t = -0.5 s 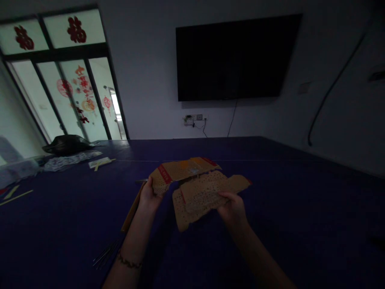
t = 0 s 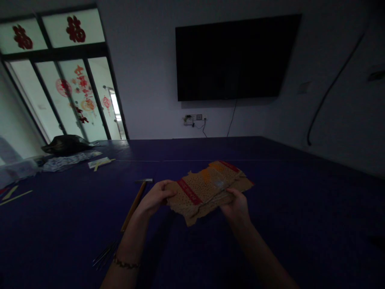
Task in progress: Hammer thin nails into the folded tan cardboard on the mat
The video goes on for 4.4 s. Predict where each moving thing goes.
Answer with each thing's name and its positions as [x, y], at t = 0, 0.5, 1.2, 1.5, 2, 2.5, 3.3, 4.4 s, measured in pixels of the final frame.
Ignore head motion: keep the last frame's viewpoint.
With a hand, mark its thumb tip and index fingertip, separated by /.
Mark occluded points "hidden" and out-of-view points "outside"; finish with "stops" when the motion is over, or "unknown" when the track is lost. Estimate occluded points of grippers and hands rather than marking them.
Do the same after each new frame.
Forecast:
folded tan cardboard with red stripes: [206, 190] [193, 219] [198, 205] [201, 211] [200, 213] [187, 195] [195, 188] [194, 192]
left hand: [178, 192]/[178, 188] [188, 208]/[189, 196] [195, 195]/[194, 187] [193, 193]/[200, 196] [192, 197]/[201, 197] [181, 188]/[187, 185] [191, 199]/[192, 187] [203, 205]/[203, 192]

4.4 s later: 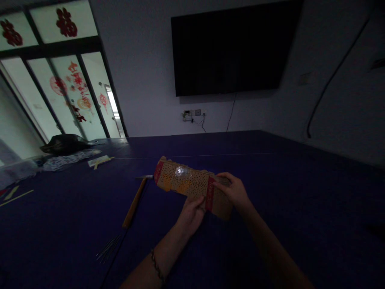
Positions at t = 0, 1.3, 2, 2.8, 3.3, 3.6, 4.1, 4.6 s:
folded tan cardboard with red stripes: [192, 185] [201, 223] [197, 226] stops
wooden-handled hammer: [136, 200] [136, 200] [136, 200] [139, 192] [149, 191] [195, 225] [259, 228] [266, 231]
left hand: [203, 199]/[203, 187] [210, 246]/[214, 228] [209, 244]/[212, 225] [140, 204]/[134, 204] [154, 195]/[151, 202] [203, 238]/[199, 236] outside outside
right hand: [213, 183]/[215, 180] [216, 215]/[214, 211] [213, 222]/[206, 215] [204, 231]/[195, 221] [205, 223]/[199, 216] [195, 198]/[197, 194] [244, 206]/[243, 207] [254, 213]/[252, 216]

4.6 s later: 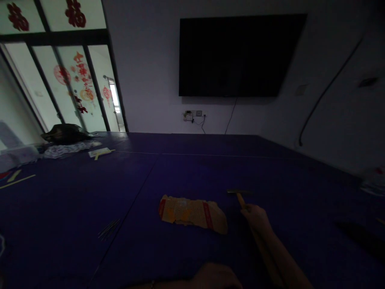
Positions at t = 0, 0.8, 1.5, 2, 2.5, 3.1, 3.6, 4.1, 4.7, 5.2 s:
wooden-handled hammer: [251, 224] [252, 223] [250, 214] stops
thin metal nail: hidden hidden hidden hidden hidden hidden hidden hidden [173, 207] [208, 207]
left hand: outside [231, 288]/[238, 286] unknown
right hand: [242, 209]/[241, 212] [243, 210]/[241, 212] [242, 211]/[241, 213] [248, 218]/[246, 214] [247, 217]/[245, 213] [246, 218]/[245, 213] [248, 220]/[246, 212] [247, 221]/[246, 212] [232, 207]/[227, 202] [212, 205]/[210, 199]

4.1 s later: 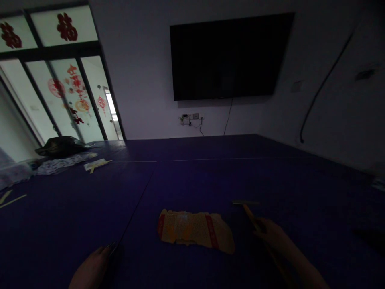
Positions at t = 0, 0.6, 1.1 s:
thin metal nail: hidden [172, 224] [212, 220]
left hand: [103, 257]/[114, 252] [174, 227]/[175, 233] [210, 223]/[212, 223]
right hand: [255, 231]/[253, 221] [237, 218]/[231, 212] [215, 218]/[213, 210]

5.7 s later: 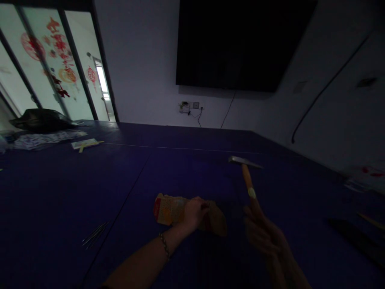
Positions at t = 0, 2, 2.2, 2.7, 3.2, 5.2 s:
wooden-handled hammer: [255, 202] [245, 206] [244, 207] [243, 208] [239, 210] hidden
thin metal nail: hidden [122, 204] [176, 200] [204, 204] [205, 209] [204, 211]
left hand: [207, 209]/[208, 209] [132, 199]/[128, 202] [173, 194]/[167, 195] [203, 205]/[204, 208] [204, 210]/[206, 211] [204, 212]/[205, 213]
right hand: [251, 218]/[246, 219] [239, 206]/[243, 214] [237, 206]/[241, 216] [237, 208]/[240, 218] [235, 210]/[238, 221] unknown

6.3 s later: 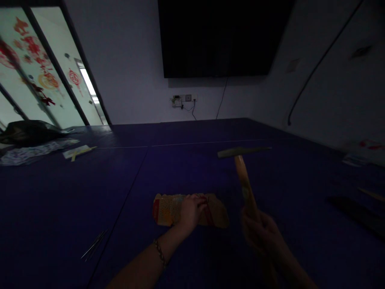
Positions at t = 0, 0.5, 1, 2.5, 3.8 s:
wooden-handled hammer: [249, 197] [245, 203] [244, 204] [222, 226] [226, 227]
left hand: [206, 206]/[207, 205] [202, 208]/[201, 198] [201, 202]/[203, 203] [201, 201]/[201, 200] [203, 201]/[203, 200]
right hand: [242, 216]/[244, 222] [243, 205]/[245, 212] [241, 206]/[243, 212] [223, 247]/[228, 258] [224, 254]/[230, 265]

